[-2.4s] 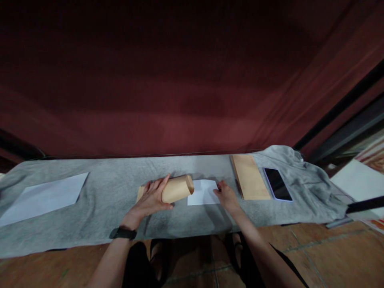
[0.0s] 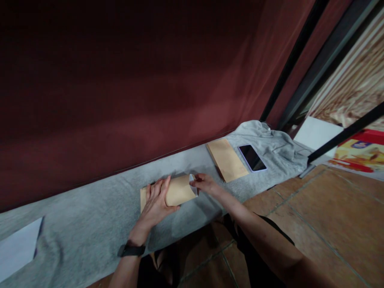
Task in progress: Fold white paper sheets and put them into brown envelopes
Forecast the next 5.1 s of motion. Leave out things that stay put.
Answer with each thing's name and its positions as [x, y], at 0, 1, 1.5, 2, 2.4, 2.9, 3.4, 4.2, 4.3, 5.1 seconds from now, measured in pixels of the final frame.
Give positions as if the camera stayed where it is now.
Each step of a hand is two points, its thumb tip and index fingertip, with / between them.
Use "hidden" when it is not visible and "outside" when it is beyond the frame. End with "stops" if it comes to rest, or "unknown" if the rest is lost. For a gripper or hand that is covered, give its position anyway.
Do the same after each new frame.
brown envelope: [169, 194] [173, 175] [173, 182] [176, 191] [177, 191] [177, 192] [176, 191] [177, 191] [176, 188] [180, 184]
left hand: [177, 205]/[169, 177] [158, 187]/[147, 183] [176, 194]/[175, 189] [172, 198]/[167, 190] [190, 181]/[190, 173] [188, 208]/[188, 194] [182, 217]/[185, 209] [175, 212]/[163, 200] [177, 211]/[164, 199] [184, 204]/[179, 199]
right hand: [191, 183]/[191, 182] [194, 180]/[192, 180] [193, 190]/[190, 187] [187, 202]/[180, 191] [189, 203]/[180, 194] [192, 211]/[182, 207] [193, 209]/[186, 204] [181, 229]/[183, 207] [180, 225]/[182, 205] [190, 198]/[191, 211]

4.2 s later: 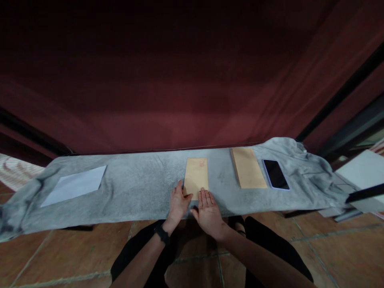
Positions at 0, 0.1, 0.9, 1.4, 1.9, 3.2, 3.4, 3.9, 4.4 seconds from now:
brown envelope: [196, 178] [196, 176] [201, 173] [201, 182] stops
left hand: [191, 195]/[184, 182] [193, 193]/[185, 181] [201, 190]/[197, 186] [190, 196]/[187, 188] [207, 214]/[211, 197] [214, 177]/[215, 167] [210, 185]/[213, 176] [204, 215]/[207, 200] [204, 219]/[208, 204]
right hand: [192, 210]/[198, 193] [192, 206]/[197, 191] [207, 186]/[204, 198] [202, 182]/[201, 172] [201, 168]/[204, 160] [201, 213]/[200, 198] [202, 216]/[201, 201] [207, 218]/[207, 203] [204, 185]/[205, 176]

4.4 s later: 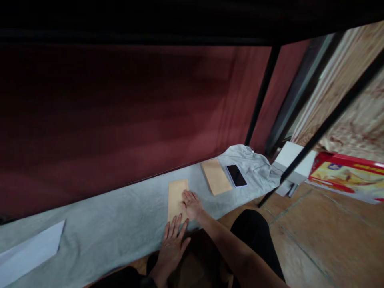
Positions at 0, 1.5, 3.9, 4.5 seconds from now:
brown envelope: [179, 202] [205, 167] [216, 175] [216, 175]
left hand: [186, 237]/[187, 222] [209, 186]/[205, 185] unknown

